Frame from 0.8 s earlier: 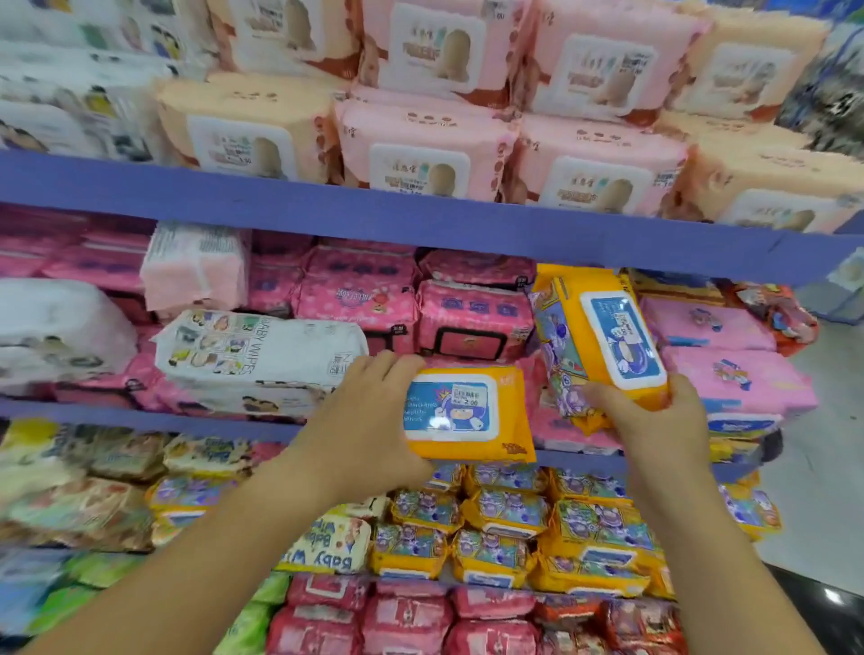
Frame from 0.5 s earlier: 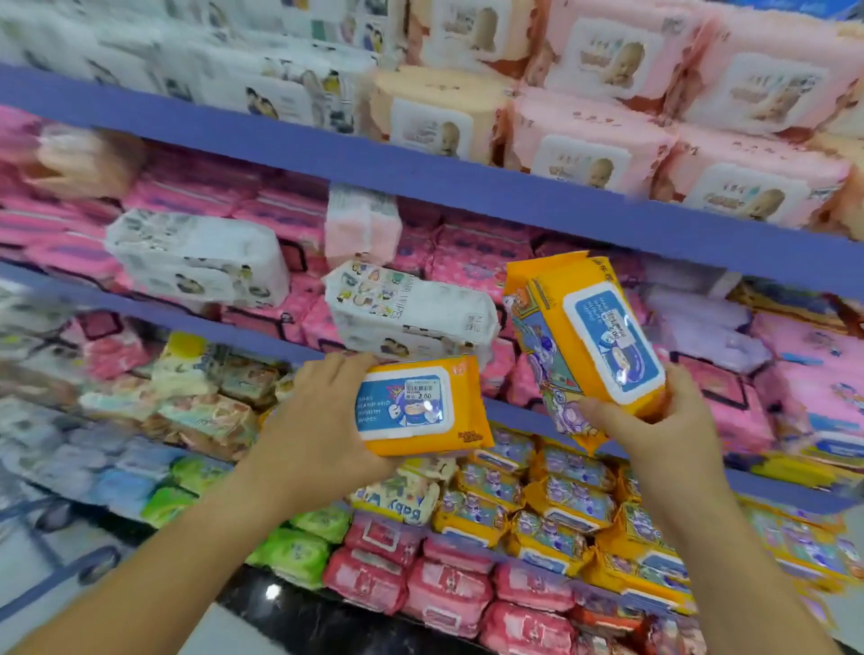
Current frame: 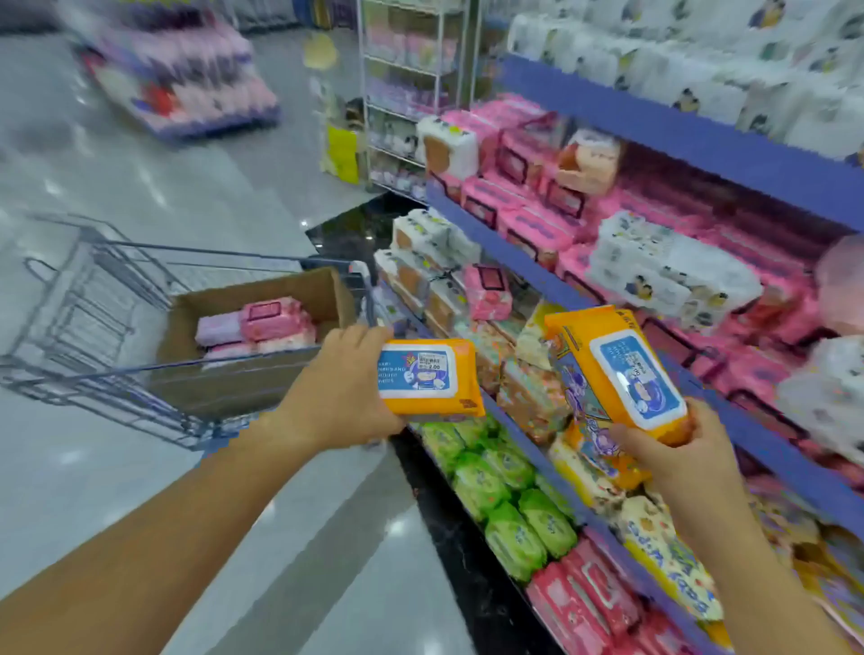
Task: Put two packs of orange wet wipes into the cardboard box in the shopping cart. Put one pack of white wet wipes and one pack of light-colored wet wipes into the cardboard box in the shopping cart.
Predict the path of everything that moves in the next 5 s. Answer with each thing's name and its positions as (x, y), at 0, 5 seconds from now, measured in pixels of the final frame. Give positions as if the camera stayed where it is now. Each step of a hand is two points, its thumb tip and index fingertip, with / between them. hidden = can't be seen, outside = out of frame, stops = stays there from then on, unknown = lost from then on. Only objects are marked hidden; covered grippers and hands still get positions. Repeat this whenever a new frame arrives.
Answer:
left hand: (389, 421)/(371, 345) (536, 109)/(544, 119)
right hand: (588, 429)/(619, 401) (660, 219)/(689, 212)

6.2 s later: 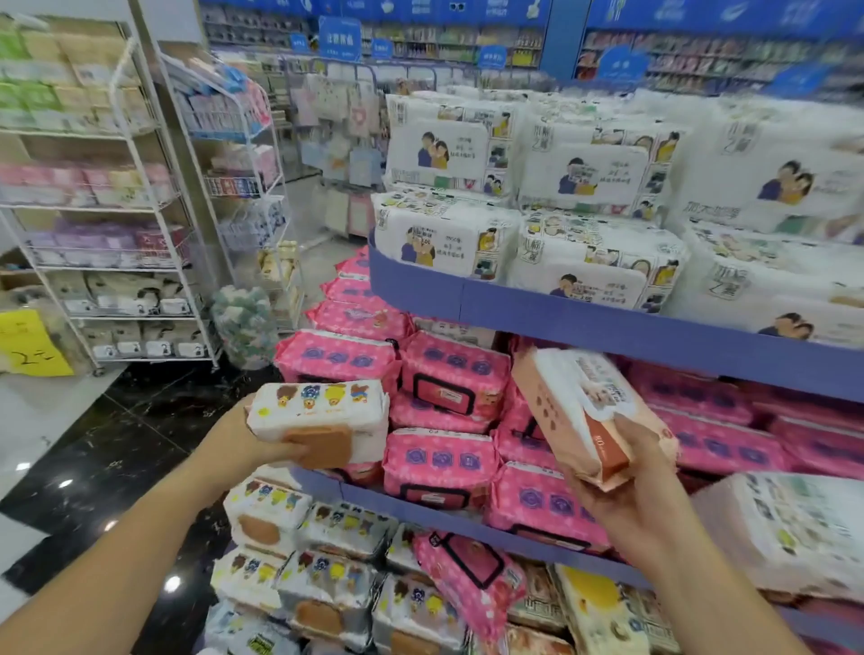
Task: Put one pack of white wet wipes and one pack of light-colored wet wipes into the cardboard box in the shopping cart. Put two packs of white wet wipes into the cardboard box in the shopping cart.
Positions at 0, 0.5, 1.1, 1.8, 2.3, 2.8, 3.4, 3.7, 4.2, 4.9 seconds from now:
white wipes pack with brown bear lid: (320, 421) outside outside outside outside outside hidden hidden hidden hidden
light peach wet wipes pack: (591, 412) (462, 599) outside outside outside outside stops
white wipes pack with family picture: (790, 533) (790, 533) (790, 533) (790, 533) (790, 533) (790, 533) (790, 533) (790, 533) (797, 534) (758, 527)
left hand: (308, 455)/(312, 405) (185, 654)/(162, 632) outside outside outside outside outside (573, 648)/(524, 571) outside/(778, 502) (826, 580)/(770, 489)
right hand: (605, 421)/(593, 417) (488, 595)/(475, 566) outside outside outside outside outside outside/(685, 636) outside outside

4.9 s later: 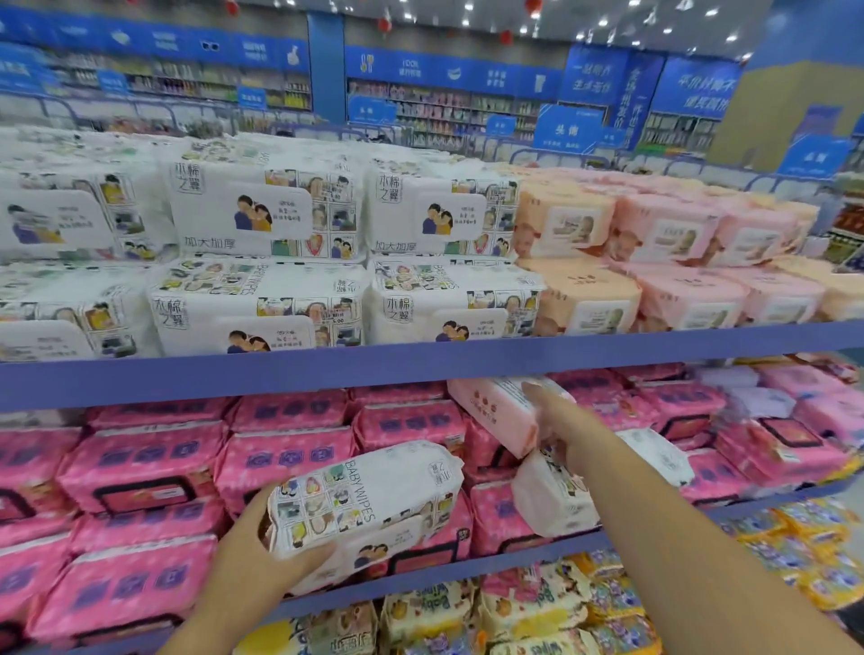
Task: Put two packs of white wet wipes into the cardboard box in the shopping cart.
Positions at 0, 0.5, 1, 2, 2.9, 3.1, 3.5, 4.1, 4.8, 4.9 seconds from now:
white wipes pack with family picture: (365, 511) (364, 527) (368, 530) outside hidden hidden hidden hidden outside outside
white wipes pack with family picture: (594, 482) (594, 482) (594, 482) (579, 618) outside outside outside outside hidden hidden
left hand: (337, 554)/(307, 485) (358, 567)/(315, 523) (357, 564)/(325, 533) outside unknown
right hand: (522, 382)/(529, 409) (520, 414)/(534, 422) (494, 387)/(510, 403) outside/(563, 550) unknown

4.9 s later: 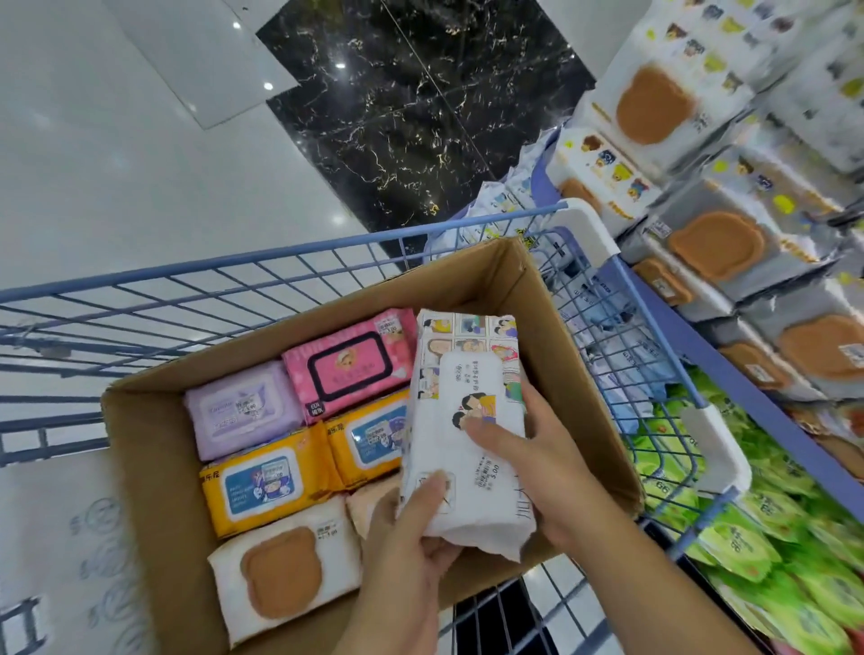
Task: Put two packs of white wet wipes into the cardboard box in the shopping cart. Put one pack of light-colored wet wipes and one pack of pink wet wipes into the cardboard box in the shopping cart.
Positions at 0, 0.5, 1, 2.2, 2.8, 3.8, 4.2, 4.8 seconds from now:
white wipes pack with family picture: (467, 429) (515, 412) (511, 411) hidden hidden hidden hidden hidden
left hand: (472, 485)/(447, 470) (508, 440)/(501, 412) (505, 442)/(508, 444) unknown
right hand: (467, 428)/(485, 372) (530, 412)/(528, 369) (537, 417)/(544, 402) unknown

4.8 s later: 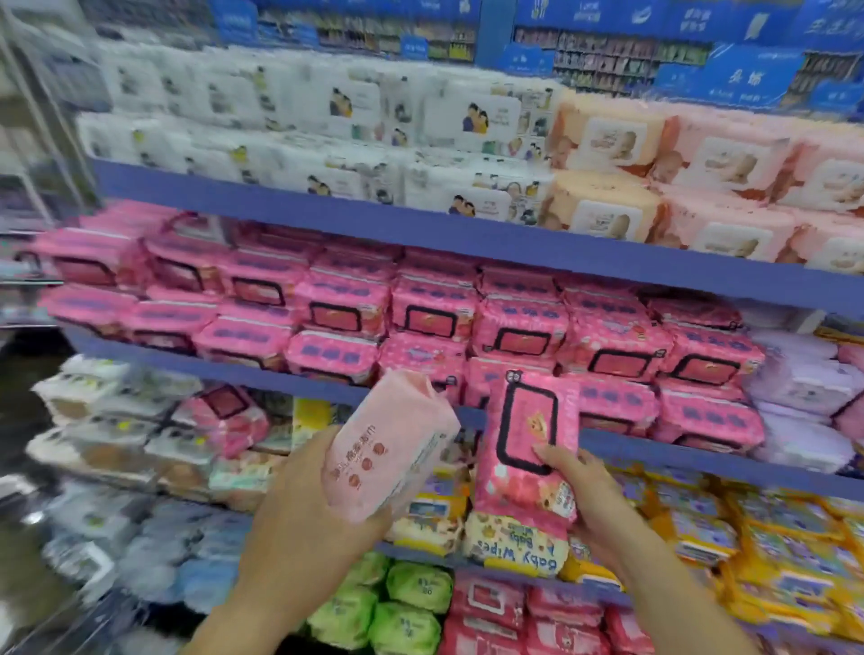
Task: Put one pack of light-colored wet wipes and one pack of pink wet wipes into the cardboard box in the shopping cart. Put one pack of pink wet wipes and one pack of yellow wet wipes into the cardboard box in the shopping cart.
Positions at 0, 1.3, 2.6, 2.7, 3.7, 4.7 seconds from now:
light pink wet wipes pack: (390, 446) outside outside outside outside outside
pink wipes pack with black-rimmed lid: (529, 443) outside outside outside outside outside
left hand: (386, 507)/(348, 435) outside outside outside outside (150, 405)/(157, 420)
right hand: (510, 448)/(510, 441) outside outside outside outside (267, 440)/(281, 449)

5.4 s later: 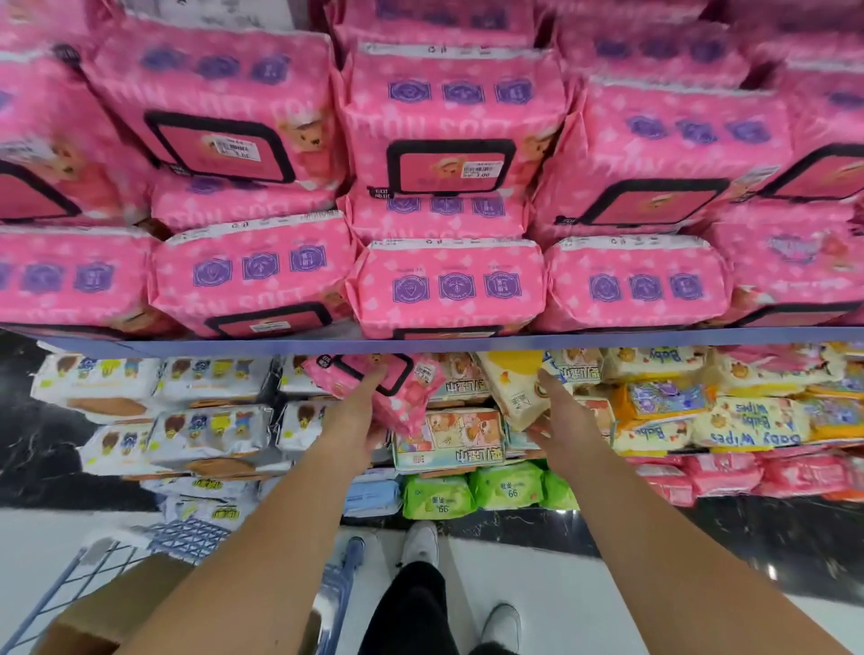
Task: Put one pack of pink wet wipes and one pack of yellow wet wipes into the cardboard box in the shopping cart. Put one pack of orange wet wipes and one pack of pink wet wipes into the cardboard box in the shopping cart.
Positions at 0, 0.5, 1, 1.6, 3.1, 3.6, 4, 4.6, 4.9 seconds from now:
pink wipes pack with black-rimmed lid: (378, 385) (371, 409) (256, 627) outside outside outside outside hidden hidden
yellow baby wipes pack: (514, 385) (492, 383) (409, 522) outside outside outside outside hidden hidden
left hand: (392, 370)/(392, 411) (378, 403)/(376, 414) (262, 654)/(253, 630) outside outside outside outside (636, 599)/(576, 537) (820, 509)/(746, 473)
right hand: (533, 374)/(531, 394) (498, 368)/(496, 370) (450, 568)/(439, 535) outside outside outside outside (808, 606)/(760, 555) outside

